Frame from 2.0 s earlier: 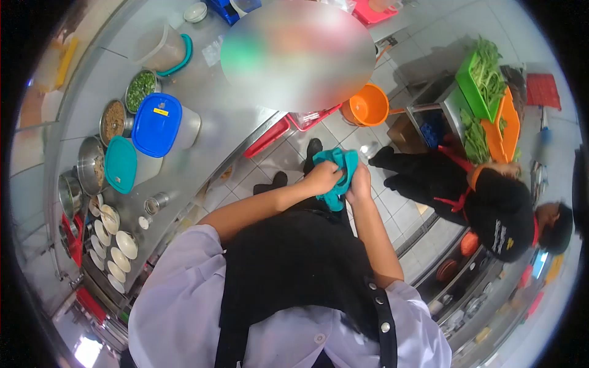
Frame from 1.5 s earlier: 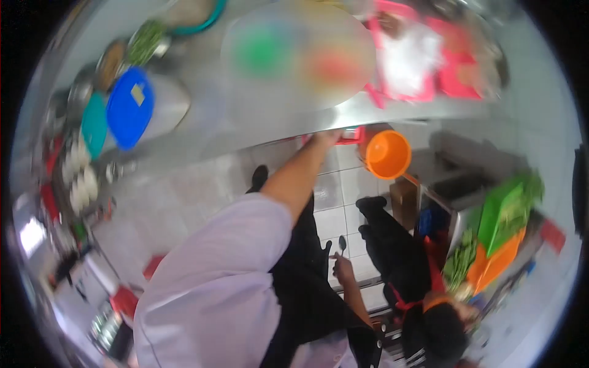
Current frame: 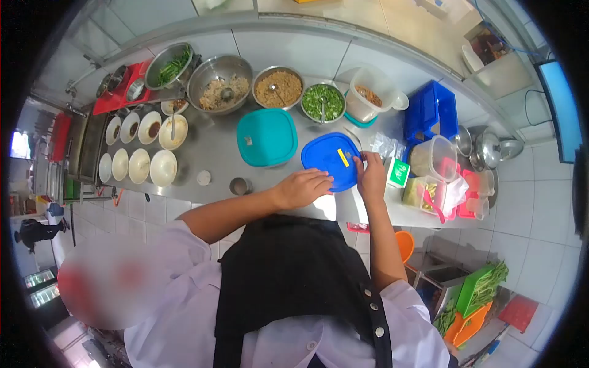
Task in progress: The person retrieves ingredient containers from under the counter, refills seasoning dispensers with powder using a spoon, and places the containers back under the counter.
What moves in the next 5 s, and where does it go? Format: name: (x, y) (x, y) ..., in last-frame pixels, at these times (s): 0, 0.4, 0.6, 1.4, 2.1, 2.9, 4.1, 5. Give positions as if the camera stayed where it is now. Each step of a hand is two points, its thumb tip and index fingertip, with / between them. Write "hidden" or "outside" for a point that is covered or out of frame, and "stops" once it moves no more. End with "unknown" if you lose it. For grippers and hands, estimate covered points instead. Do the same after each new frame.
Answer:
metal spoon: (358, 148) (362, 153) (361, 155) (381, 177) (387, 166) (366, 151) (349, 148) (354, 155)
blue plastic lid: (331, 162) (335, 174) (339, 178) (342, 173) (328, 158) (308, 192) (316, 187) (316, 187)
translucent plastic tub of white powder: hidden (334, 204) (345, 210) (355, 204) (356, 177) (342, 170) (357, 155) (357, 155)
small metal seasoning shaker: (241, 187) (241, 187) (241, 187) (241, 187) (241, 187) (241, 187) (248, 196) (341, 200)
left hand: (327, 197)/(330, 183) (334, 206)/(335, 197) (334, 214)/(332, 208) (352, 209)/(357, 198) (299, 165)/(299, 162) (294, 202)/(292, 201) (259, 202)/(247, 186) (339, 215)/(344, 190)
right hand: (358, 157)/(362, 156) (357, 165)/(358, 161) (359, 173)/(365, 168) (361, 194)/(372, 191) (376, 182)/(380, 175) (369, 166)/(369, 157) (357, 153)/(360, 157) (353, 166)/(355, 166)

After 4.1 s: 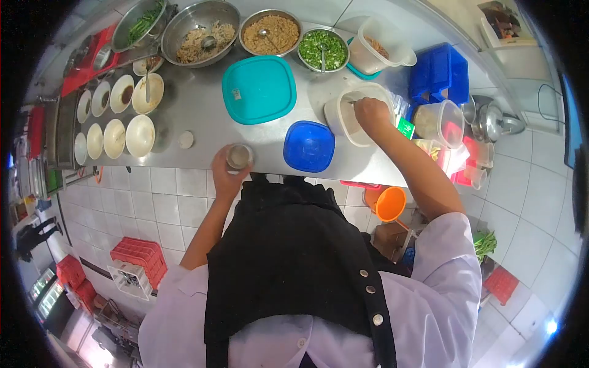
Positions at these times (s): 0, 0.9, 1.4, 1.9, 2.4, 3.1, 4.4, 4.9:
metal spoon: (352, 102) (360, 111) (364, 117) (412, 101) (391, 106) (392, 102) (384, 119) (411, 118)
small metal seasoning shaker: (238, 157) (350, 161) (339, 143) (364, 105) (370, 106) (337, 115) (351, 147) (376, 129)
left hand: (251, 164)/(236, 146) (343, 179)/(350, 150) (333, 166)/(335, 140) (360, 126)/(354, 94) (367, 126)/(365, 93) (336, 135)/(331, 101) (348, 167)/(347, 135) (372, 150)/(368, 118)
right hand: (361, 108)/(364, 113) (357, 122)/(358, 122) (376, 117)/(378, 120) (427, 103)/(424, 103) (413, 126)/(401, 108) (415, 113)/(409, 107) (400, 117)/(397, 116) (430, 129)/(427, 119)

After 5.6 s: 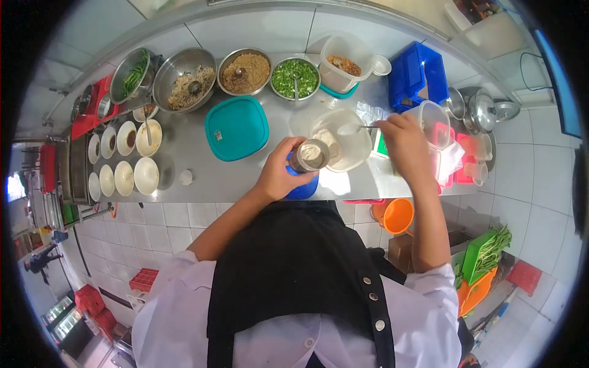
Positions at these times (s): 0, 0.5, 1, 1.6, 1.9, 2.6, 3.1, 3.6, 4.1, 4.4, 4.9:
metal spoon: (363, 127) (347, 135) (335, 142) (360, 130) (360, 134) (361, 136) (344, 143) (334, 148) (327, 152) (318, 143) (335, 134)
small metal seasoning shaker: (310, 155) (328, 183) (327, 175) (313, 164) (321, 149) (313, 145) (312, 183) (322, 189) (320, 187) (321, 185) (311, 173)
left hand: (316, 176)/(309, 142) (327, 203)/(328, 171) (325, 195)/(327, 163) (314, 183)/(310, 153) (325, 171)/(318, 139) (317, 165)/(309, 129) (311, 195)/(312, 166) (316, 202)/(323, 176) (318, 200)/(321, 173) (318, 201)/(323, 172) (312, 190)/(311, 157)
right hand: (386, 134)/(380, 127) (340, 142)/(341, 142) (341, 138)/(340, 139) (378, 129)/(377, 127) (383, 134)/(380, 128) (383, 157)/(375, 138) (331, 132)/(331, 132) (337, 141)/(338, 143) (334, 147)/(335, 147) (325, 141)/(324, 141) (350, 133)/(346, 131)

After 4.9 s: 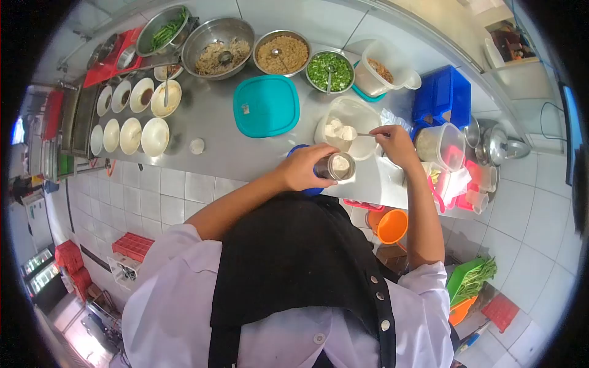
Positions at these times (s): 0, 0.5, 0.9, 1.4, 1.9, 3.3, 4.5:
metal spoon: (363, 134) (379, 141) (374, 143) (356, 124) (338, 141) (363, 136) (375, 134)
translucent plastic tub of white powder: (349, 129) (349, 129) (349, 129) (349, 129) (349, 129) (358, 139) (354, 121)
small metal seasoning shaker: (336, 167) (346, 146) (348, 143) (328, 175) (335, 179) (347, 190) (348, 158)
left hand: (333, 184)/(339, 150) (349, 166)/(341, 131) (348, 164)/(347, 128) (321, 188)/(329, 160) (325, 188)/(337, 165) (337, 198)/(351, 179) (347, 173)/(349, 145)
right hand: (377, 137)/(373, 134) (401, 154)/(396, 142) (402, 178)/(397, 152) (372, 130)/(368, 126) (349, 137)/(350, 138) (362, 154)/(362, 153) (390, 143)/(381, 142)

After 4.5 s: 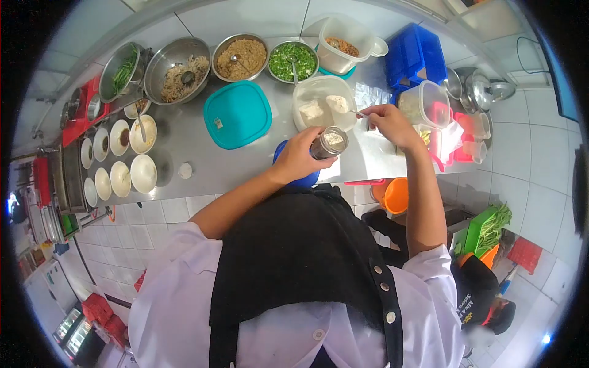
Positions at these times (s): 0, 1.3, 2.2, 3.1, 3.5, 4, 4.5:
metal spoon: (352, 111) (339, 104) (326, 118) (318, 122) (317, 122) (325, 123) (334, 124)
small metal seasoning shaker: (329, 144) (319, 109) (310, 111) (305, 151) (317, 154) (326, 164) (325, 162)
left hand: (333, 159)/(327, 130) (331, 124)/(311, 97) (321, 124)/(296, 97) (314, 161)/(295, 136) (319, 166)/(314, 139) (319, 178)/(327, 150) (324, 176)/(325, 147)
right hand: (368, 117)/(359, 118) (375, 131)/(360, 106) (355, 152)/(348, 122) (328, 110)/(326, 109) (328, 117)/(328, 116) (335, 126)/(337, 129) (348, 121)/(342, 120)

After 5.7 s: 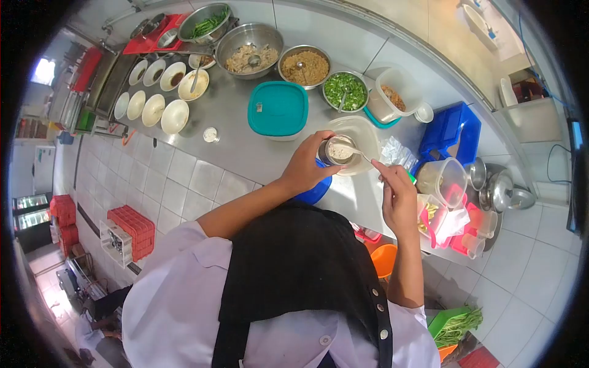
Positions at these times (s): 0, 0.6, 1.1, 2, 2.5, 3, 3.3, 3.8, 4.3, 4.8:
metal spoon: (359, 153) (357, 146) (385, 156) (360, 182) (366, 181) (357, 172) (364, 171) (375, 178) (380, 216) (332, 197)
translucent plastic tub of white powder: (354, 144) (354, 144) (354, 144) (354, 144) (354, 144) (354, 144) (355, 148) (368, 158) stops
small metal seasoning shaker: (337, 151) (264, 171) (253, 149) stops
left hand: (343, 168)/(335, 135) (273, 180)/(261, 157) (257, 159)/(248, 137) (181, 170)/(180, 173) (200, 171)/(208, 172) (255, 174)/(255, 172) (341, 148)/(327, 140) (352, 152)/(345, 138) (325, 166)/(324, 159) (282, 195)/(281, 184)
right hand: (386, 181)/(375, 163) (378, 157)/(373, 149) (394, 165)/(396, 161) (348, 196)/(353, 191) (349, 200)/(359, 193) (359, 194)/(368, 183) (364, 190)/(365, 186) (378, 200)/(382, 193) (374, 224)/(365, 223) (311, 200)/(316, 208)

